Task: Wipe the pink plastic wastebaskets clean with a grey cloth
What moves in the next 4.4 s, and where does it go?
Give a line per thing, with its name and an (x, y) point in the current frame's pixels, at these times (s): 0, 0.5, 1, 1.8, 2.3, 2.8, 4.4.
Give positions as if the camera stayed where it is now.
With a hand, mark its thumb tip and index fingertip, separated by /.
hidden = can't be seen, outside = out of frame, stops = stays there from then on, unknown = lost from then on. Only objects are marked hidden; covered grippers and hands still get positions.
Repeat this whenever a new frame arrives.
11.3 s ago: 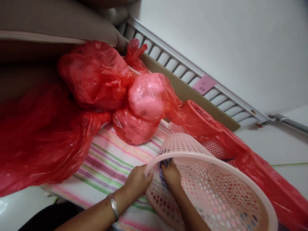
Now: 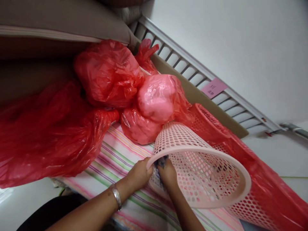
pink perforated plastic wastebasket: (195, 166) (207, 182) (201, 171) (201, 174) (201, 171) (198, 166) (200, 165)
grey cloth: (160, 165) (164, 176) (163, 178) (162, 183) (163, 168) hidden hidden
left hand: (151, 166)/(156, 166) (158, 181)/(162, 179) (155, 172)/(158, 173) (158, 170)/(159, 168) (160, 173)/(160, 171) (159, 167)/(158, 167) (161, 171)/(160, 169)
right hand: (159, 162)/(160, 158) (166, 174)/(165, 168) unknown

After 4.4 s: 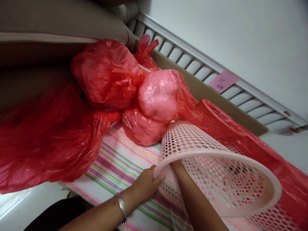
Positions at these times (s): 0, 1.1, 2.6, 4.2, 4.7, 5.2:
pink perforated plastic wastebasket: (210, 169) (206, 168) (204, 166) (214, 180) (211, 174) (207, 171)
grey cloth: hidden (165, 166) (166, 161) (176, 190) (174, 187) (173, 185)
left hand: (166, 174)/(165, 172) (164, 171)/(163, 170) (163, 171)/(162, 175) (171, 182)/(168, 165) (160, 180)/(164, 158) (163, 181)/(166, 162)
right hand: (166, 145)/(168, 142) (167, 165)/(166, 157) (165, 146)/(165, 143) (175, 197)/(174, 187) unknown

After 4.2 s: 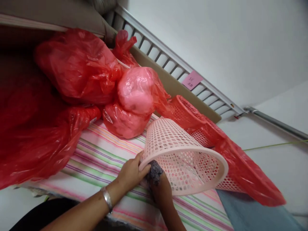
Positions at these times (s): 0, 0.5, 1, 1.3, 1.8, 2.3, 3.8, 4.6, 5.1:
pink perforated plastic wastebasket: (179, 157) (177, 153) (175, 152) stops
left hand: (148, 165)/(146, 152) (139, 166)/(143, 147) (142, 165)/(145, 150) (145, 166)/(147, 155) (146, 166)/(145, 150) (143, 163)/(146, 152) (146, 162)/(148, 157) (145, 161)/(147, 154) (143, 161)/(144, 158)

